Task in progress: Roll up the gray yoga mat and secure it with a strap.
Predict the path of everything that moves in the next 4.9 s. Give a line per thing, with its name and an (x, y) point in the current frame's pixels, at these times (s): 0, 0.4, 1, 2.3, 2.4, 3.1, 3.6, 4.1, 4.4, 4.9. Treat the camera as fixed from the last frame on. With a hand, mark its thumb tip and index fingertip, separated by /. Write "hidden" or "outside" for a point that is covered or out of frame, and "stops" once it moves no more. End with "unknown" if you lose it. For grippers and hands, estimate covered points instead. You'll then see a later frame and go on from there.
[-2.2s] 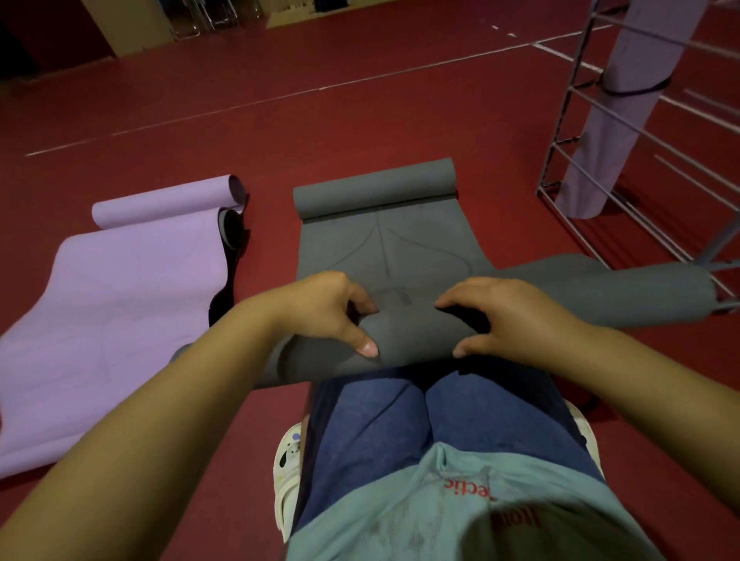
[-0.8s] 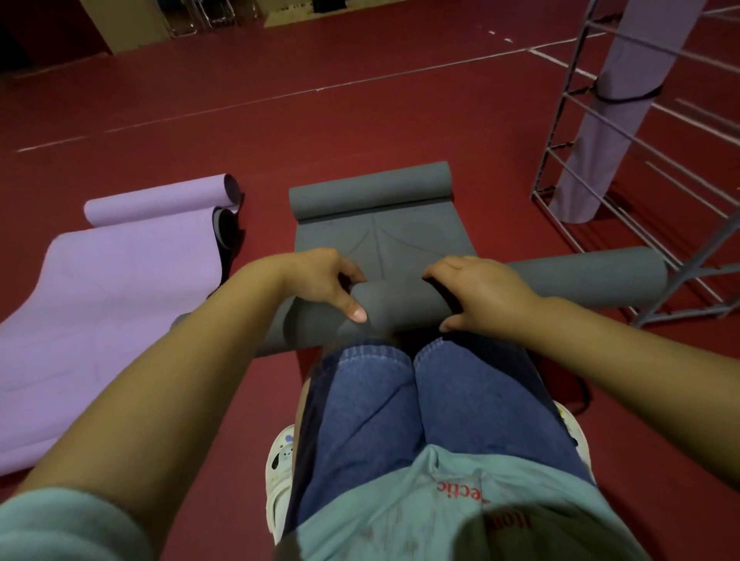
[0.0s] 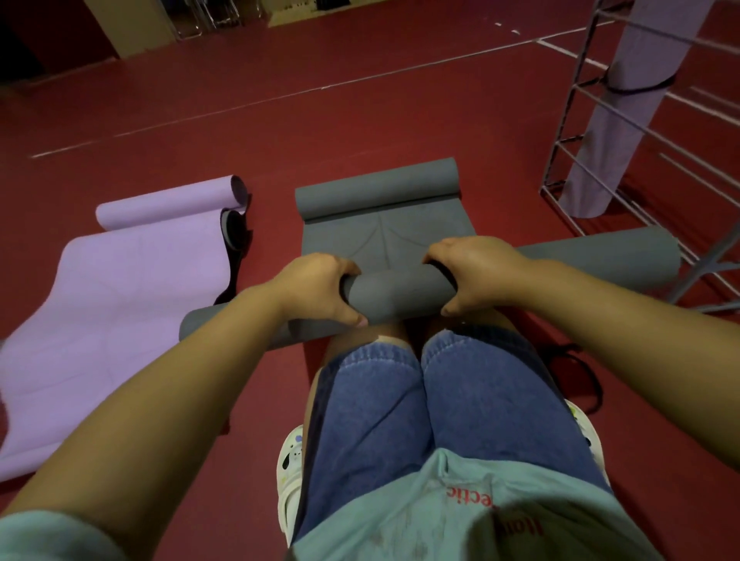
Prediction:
gray yoga mat: (399, 291) (424, 336) (422, 351) (409, 337) (409, 335) (413, 315) (412, 303) (402, 289) (400, 290) (427, 384)
left hand: (365, 318)/(361, 273) (370, 388)/(360, 340) (366, 377)/(379, 367) (376, 352)/(382, 320) (377, 345)/(382, 315) (386, 343)/(381, 295) (382, 315)/(383, 283) (370, 319)/(364, 269) (366, 315)/(365, 281) (376, 418)/(379, 379)
right hand: (441, 314)/(424, 263) (491, 373)/(454, 300) (478, 374)/(440, 322) (438, 350)/(425, 304) (437, 341)/(425, 301) (430, 292)/(425, 278) (438, 324)/(422, 266) (436, 311)/(418, 256) (440, 316)/(425, 264) (481, 431)/(454, 361)

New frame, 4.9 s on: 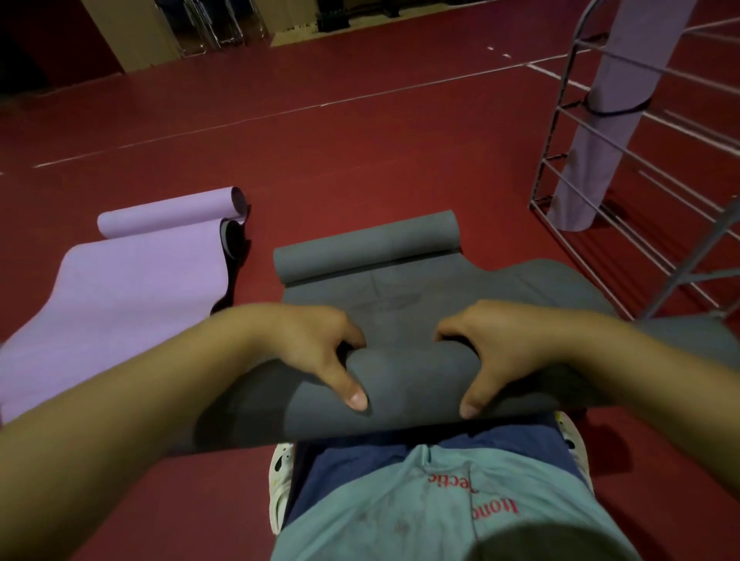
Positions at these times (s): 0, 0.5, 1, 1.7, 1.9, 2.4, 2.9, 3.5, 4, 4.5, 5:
gray yoga mat: (410, 376) (397, 359) (406, 348) (393, 329) (399, 321) (393, 304) (396, 297) (393, 294) (400, 298) (402, 363) (393, 353)
left hand: (363, 405)/(367, 372) (346, 372)/(359, 367) (360, 380)/(382, 330) (350, 322)/(365, 301) (360, 335)/(364, 300) (359, 329)/(362, 284) (358, 302)/(365, 268) (365, 330)/(359, 261) (357, 339)/(347, 274) (361, 399)/(358, 358) (356, 373)/(364, 345)
right hand: (459, 417)/(437, 356) (440, 371)/(405, 311) (432, 335)/(411, 315) (426, 342)/(409, 295) (426, 325)/(410, 290) (424, 310)/(413, 271) (422, 311)/(416, 264) (425, 325)/(418, 267) (442, 328)/(427, 267) (451, 385)/(431, 334) (416, 359)/(393, 314)

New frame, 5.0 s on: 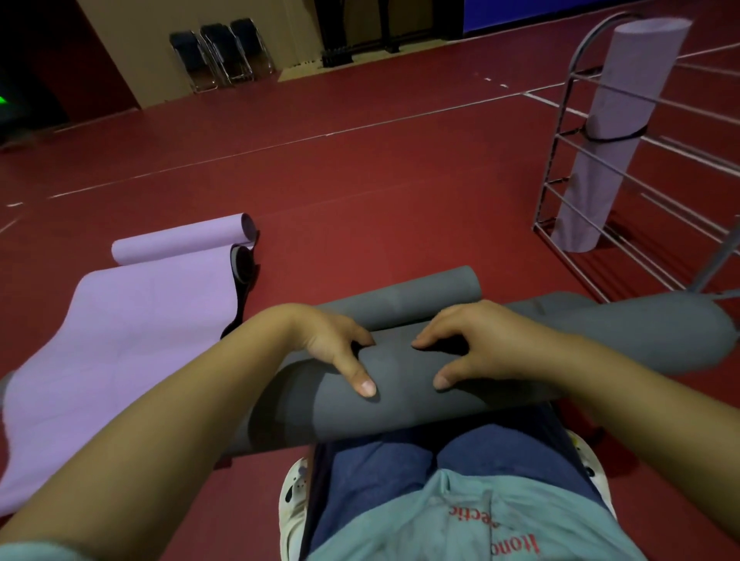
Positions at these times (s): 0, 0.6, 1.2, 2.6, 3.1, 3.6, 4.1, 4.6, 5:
gray yoga mat: (407, 379) (413, 361) (405, 342) (403, 312) (402, 298) (417, 376) (410, 361) (408, 352) (417, 344)
left hand: (371, 400)/(378, 371) (386, 384)/(390, 327) (373, 340)/(380, 310) (371, 353)/(365, 289) (374, 332)/(363, 268) (389, 419)/(383, 342) (378, 379)/(383, 344) (378, 353)/(383, 299) (389, 354)/(397, 309)
right hand: (430, 386)/(406, 340) (420, 340)/(406, 316) (427, 347)/(409, 300) (430, 340)/(416, 283) (435, 327)/(421, 264) (461, 411)/(433, 343) (437, 358)/(406, 300) (427, 341)/(404, 309) (423, 327)/(404, 304)

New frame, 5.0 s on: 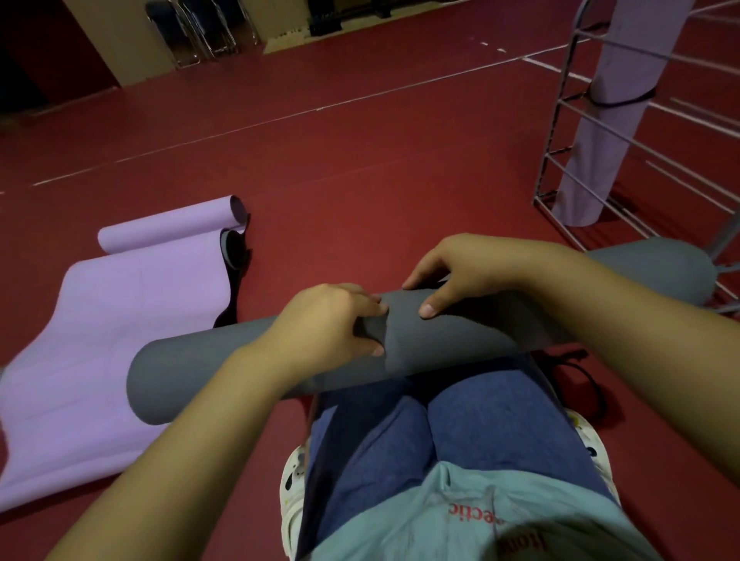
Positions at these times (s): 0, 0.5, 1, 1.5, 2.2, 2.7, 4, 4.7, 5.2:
gray yoga mat: (414, 333) (402, 322) (406, 311) (399, 301) (402, 277) (421, 370) (413, 335) (403, 314) (401, 304)
left hand: (384, 345)/(392, 295) (374, 314)/(383, 282) (385, 339)/(381, 275) (377, 311)/(379, 266) (374, 320)/(373, 233) (386, 426)/(389, 340) (385, 352)/(385, 306) (374, 346)/(374, 284) (371, 329)/(368, 272)
right hand: (420, 315)/(399, 290) (415, 319)/(400, 278) (408, 292)/(397, 270) (436, 348)/(408, 267) (437, 312)/(412, 233) (458, 413)/(418, 328) (416, 318)/(397, 287) (425, 300)/(411, 269) (423, 284)/(409, 259)

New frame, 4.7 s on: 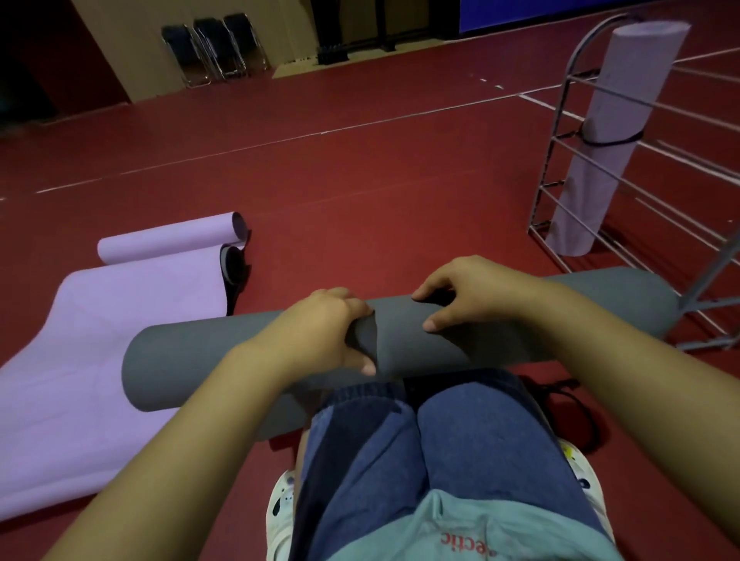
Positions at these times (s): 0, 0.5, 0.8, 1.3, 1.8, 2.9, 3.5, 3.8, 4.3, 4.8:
gray yoga mat: (401, 338) (399, 328) (399, 322) (391, 316) (401, 286) (395, 376) (407, 358) (400, 349) (409, 337) (398, 326)
left hand: (372, 370)/(373, 307) (369, 352)/(368, 295) (365, 333)/(370, 288) (343, 364)/(350, 280) (347, 327)/(349, 247) (349, 396)/(374, 347) (374, 369)/(392, 314) (368, 344)/(383, 306) (378, 367)/(381, 296) (374, 370)/(372, 282)
right hand: (423, 326)/(410, 295) (421, 309)/(408, 284) (429, 358)/(407, 287) (433, 355)/(405, 281) (458, 325)/(428, 239) (422, 376)/(392, 324) (418, 336)/(397, 310) (419, 339)/(400, 304) (421, 323)/(404, 295) (410, 335)/(405, 294)

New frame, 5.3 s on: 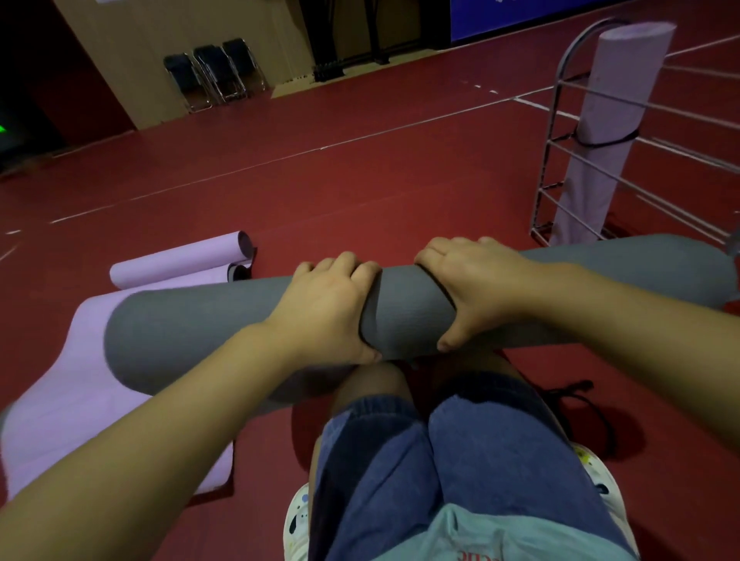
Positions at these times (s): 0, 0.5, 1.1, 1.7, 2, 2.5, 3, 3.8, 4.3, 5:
gray yoga mat: (407, 312) (432, 420) (415, 407) (412, 382) (401, 375) (408, 356) (404, 345) (398, 335) (411, 412) (412, 424)
left hand: (384, 355)/(379, 265) (411, 487)/(401, 385) (398, 432)/(400, 357) (380, 405)/(385, 346) (373, 381)/(380, 332) (385, 397)/(381, 314) (384, 389)/(373, 310) (358, 384)/(360, 293) (352, 480)/(386, 343) (355, 441)/(364, 369)
right hand: (436, 353)/(415, 273) (478, 469)/(429, 378) (423, 410)/(402, 348) (412, 354)/(401, 327) (411, 383)/(393, 327) (404, 339)/(392, 305) (422, 365)/(401, 293) (433, 368)/(401, 284) (479, 440)/(438, 353) (456, 423)/(416, 350)

